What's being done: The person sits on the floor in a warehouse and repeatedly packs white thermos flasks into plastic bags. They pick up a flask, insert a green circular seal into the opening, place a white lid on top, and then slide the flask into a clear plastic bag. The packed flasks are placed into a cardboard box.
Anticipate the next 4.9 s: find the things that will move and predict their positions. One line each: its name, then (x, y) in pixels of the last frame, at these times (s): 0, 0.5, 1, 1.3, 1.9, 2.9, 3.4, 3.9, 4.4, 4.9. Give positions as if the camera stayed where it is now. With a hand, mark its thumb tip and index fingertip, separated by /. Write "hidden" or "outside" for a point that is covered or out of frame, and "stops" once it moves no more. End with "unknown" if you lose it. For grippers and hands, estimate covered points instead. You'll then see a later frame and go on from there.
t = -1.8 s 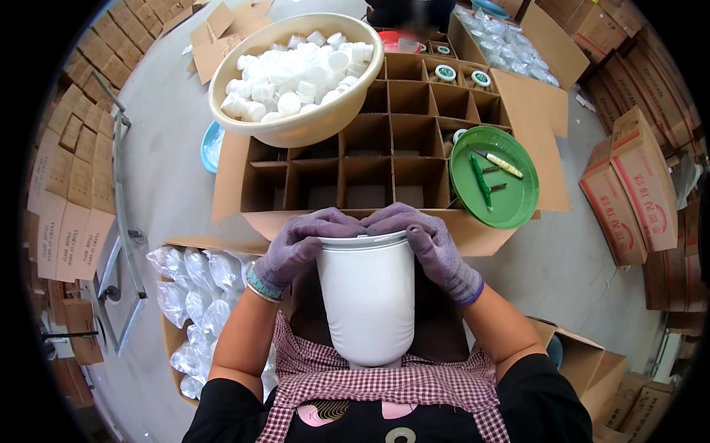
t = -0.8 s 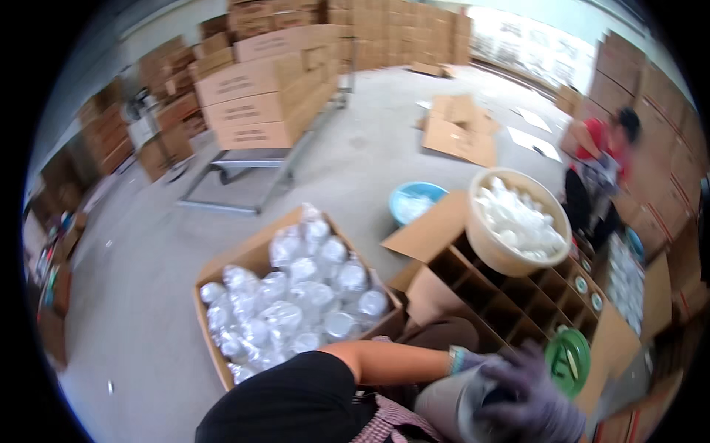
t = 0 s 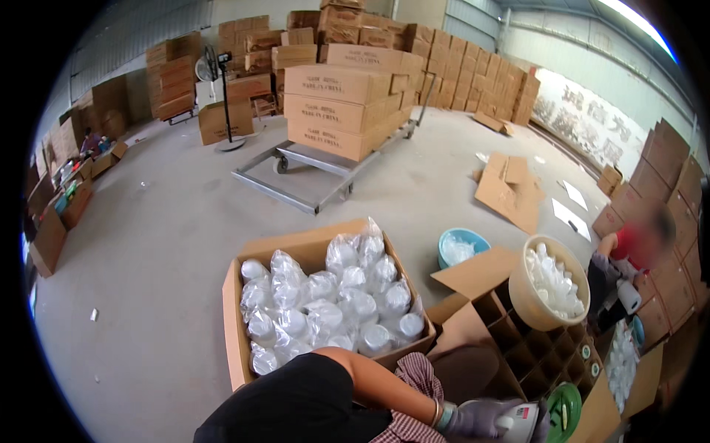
white thermos flask with handle: (508, 424) (490, 422) (480, 426) (468, 425) (467, 398) (442, 438) (471, 430) (496, 395) (492, 398) (493, 414)
green two-pronged wrench: (554, 405) (554, 405) (554, 405) (554, 405) (550, 409) (509, 432) (526, 427) (558, 412) hidden hidden
clear plastic bag: (286, 276) (286, 276) (286, 276) (286, 276) (286, 276) (286, 276) (286, 276) (286, 276) (286, 276) (271, 277)
left hand: (491, 438)/(520, 406) (494, 441)/(522, 404) (483, 433)/(520, 400) (463, 431)/(495, 377) (464, 391)/(476, 367) (473, 409)/(489, 422) (458, 431)/(480, 398) (500, 413)/(502, 371) (358, 296)/(358, 290) (256, 246)/(251, 248)
right hand: (531, 406)/(523, 400) (526, 415)/(535, 390) (515, 442)/(529, 394) (487, 433)/(513, 392) (542, 409)/(553, 410) outside (514, 428)/(518, 432) (567, 413)/(565, 417) (491, 420)/(489, 401) (536, 413)/(521, 408)

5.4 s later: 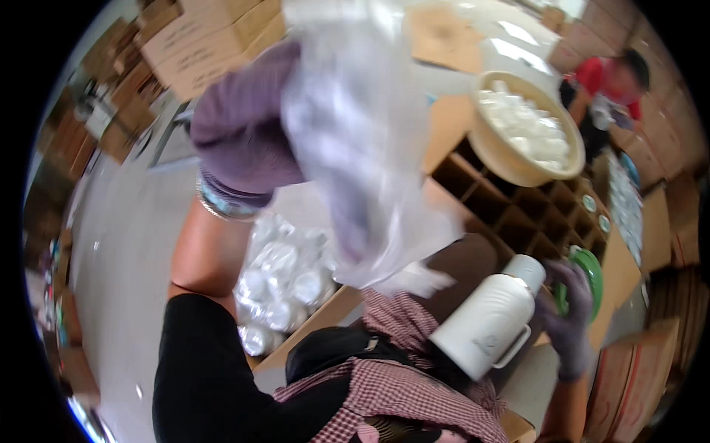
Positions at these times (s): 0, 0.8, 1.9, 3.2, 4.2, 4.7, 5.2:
white thermos flask with handle: (488, 319) (488, 319) (488, 319) (260, 190) (275, 189) (275, 189) hidden
clear plastic bag: (361, 144) (546, 199) (480, 308) (261, 190) (274, 186) (274, 186) hidden
white thermos flask with gold ring: (233, 254) (233, 254) (233, 254) (233, 254) (221, 240) (266, 202) (483, 305)
pale grey cup lid: hidden hidden hidden (223, 231) (214, 228) (248, 191) (497, 352)
left hand: (292, 110)/(331, 62) (531, 182)/(529, 155) (376, 348)/(384, 343) (263, 209)/(252, 205) (226, 223)/(204, 223) (274, 215)/(259, 145) (427, 261)/(422, 246)
right hand: (531, 309)/(552, 266) (563, 215)/(568, 200) (505, 370)/(502, 356) (437, 310)/(434, 296) (455, 335)/(451, 317) (415, 323)/(435, 269) (498, 353)/(510, 334)

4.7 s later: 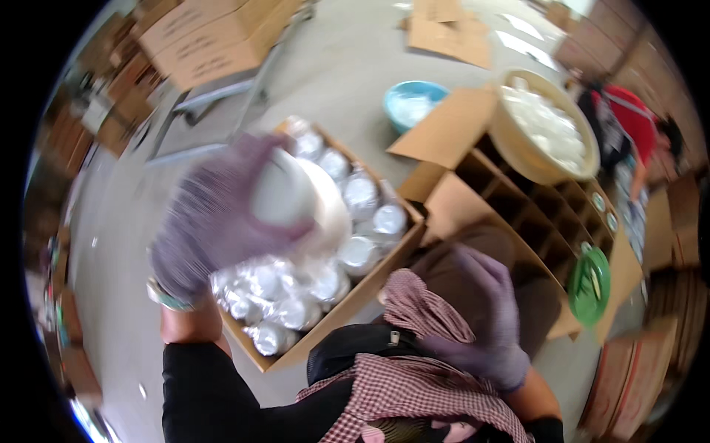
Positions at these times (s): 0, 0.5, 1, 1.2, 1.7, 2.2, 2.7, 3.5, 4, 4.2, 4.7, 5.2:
white thermos flask with gold ring: (305, 205) (501, 298) (445, 197) (446, 217) (522, 296) (451, 281) (474, 301) (492, 332) (490, 334) (490, 335) (489, 339) (495, 337)
pale grey cup lid: (280, 190) (517, 348) (588, 295) stops
small knife with cream handle: (596, 284) (596, 284) (596, 284) (596, 284) (596, 284) (587, 269) (510, 354) (486, 375) (482, 374) (482, 374) (486, 364) (479, 381)
left hand: (306, 216)/(286, 133) (457, 260)/(448, 242) (415, 226)/(424, 210) (414, 237)/(416, 212) (392, 204)/(413, 196) (394, 218)/(398, 206) (417, 242)/(413, 208) (447, 266)/(450, 247) (458, 289)/(440, 272) (456, 296)/(442, 273) (456, 300)/(440, 274) (464, 303)/(446, 274)
right hand: (454, 327)/(477, 272) (521, 350)/(530, 331) (582, 286)/(606, 274) (556, 292)/(597, 249) (521, 362)/(568, 319) (594, 275)/(595, 271) (532, 365)/(533, 346) (505, 377)/(493, 373) (502, 377)/(490, 371) (502, 376)/(492, 370) (504, 376)/(496, 366) (499, 382)/(488, 376)

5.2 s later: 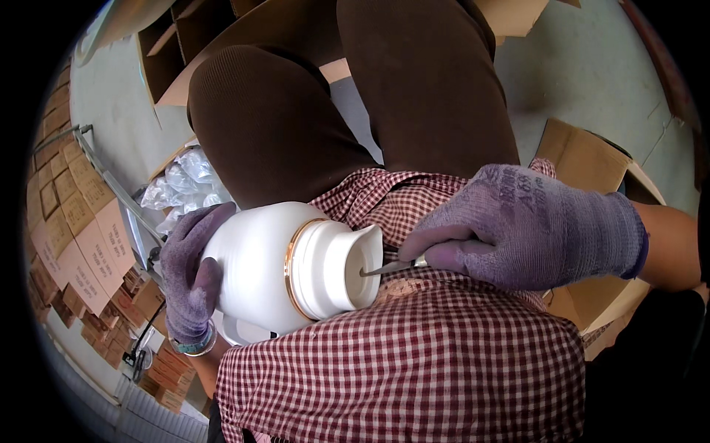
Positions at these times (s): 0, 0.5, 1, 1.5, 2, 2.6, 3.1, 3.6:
small knife with cream handle: (413, 264) (392, 225) (419, 261) (395, 218) (429, 259) (417, 198) (401, 297) hidden
left hand: (219, 264)/(222, 205) (217, 267)/(219, 208) (220, 266)/(223, 206) (219, 269)/(220, 208) (223, 272)/(224, 207) (214, 265)/(224, 203) (203, 259)/(231, 206) (197, 244)/(222, 212)
right hand: (435, 261)/(411, 259) (446, 220)/(413, 209) (442, 254)/(419, 252) (456, 212)/(432, 203) (445, 252)/(424, 253) (444, 200)/(392, 198) (411, 302)/(389, 264) unknown

